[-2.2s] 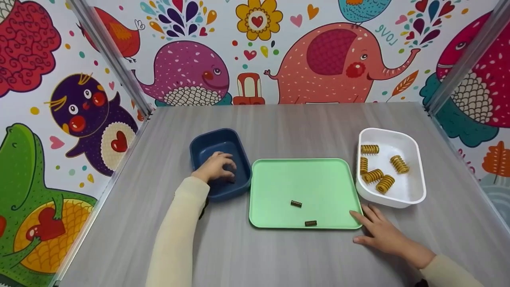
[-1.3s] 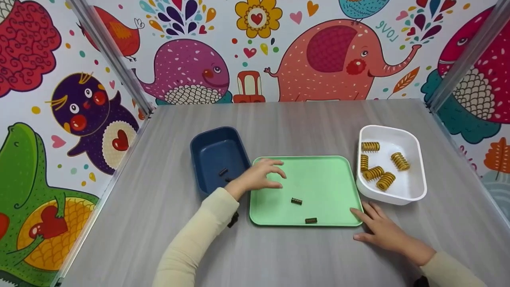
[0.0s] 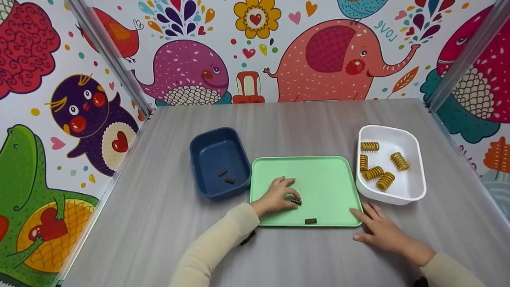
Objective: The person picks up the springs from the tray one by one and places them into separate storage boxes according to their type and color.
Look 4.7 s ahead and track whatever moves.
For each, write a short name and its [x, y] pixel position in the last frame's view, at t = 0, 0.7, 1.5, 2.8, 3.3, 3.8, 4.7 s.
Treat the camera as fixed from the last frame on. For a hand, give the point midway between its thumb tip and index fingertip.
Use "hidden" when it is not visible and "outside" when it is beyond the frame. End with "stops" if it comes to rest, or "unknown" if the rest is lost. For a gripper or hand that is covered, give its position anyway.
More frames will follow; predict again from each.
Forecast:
small dark brown spring: [296, 202] [296, 201] [295, 200] [284, 181] [274, 171] [258, 159] [232, 160]
left hand: [298, 207] [297, 208] [295, 206] [285, 187] [276, 178] [260, 165] [233, 165]

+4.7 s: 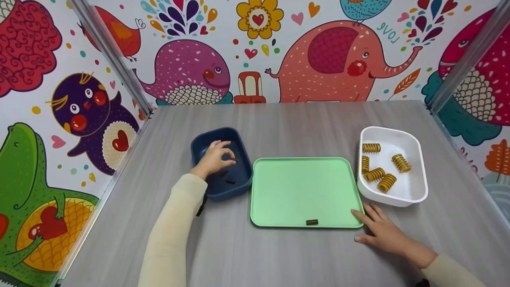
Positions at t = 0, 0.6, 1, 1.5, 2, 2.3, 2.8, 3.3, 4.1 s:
small dark brown spring: [233, 160] [229, 173] stops
left hand: [234, 165] [229, 178] [228, 180] [234, 171] [256, 165] [279, 181] [302, 207] [310, 220] [315, 226]

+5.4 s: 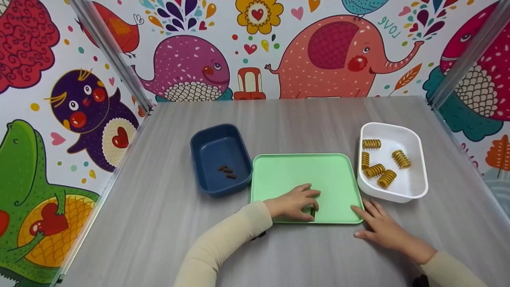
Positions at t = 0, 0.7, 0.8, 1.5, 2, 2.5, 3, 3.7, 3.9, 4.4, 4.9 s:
small dark brown spring: [312, 212] [308, 209] [307, 208] [304, 205] [297, 194] [280, 174] [264, 155] [242, 140] [236, 142] [230, 155] [232, 159]
left hand: [314, 219] [311, 217] [310, 216] [305, 212] [299, 200] [282, 181] [267, 161] [243, 145] [238, 147] [232, 160] [233, 164]

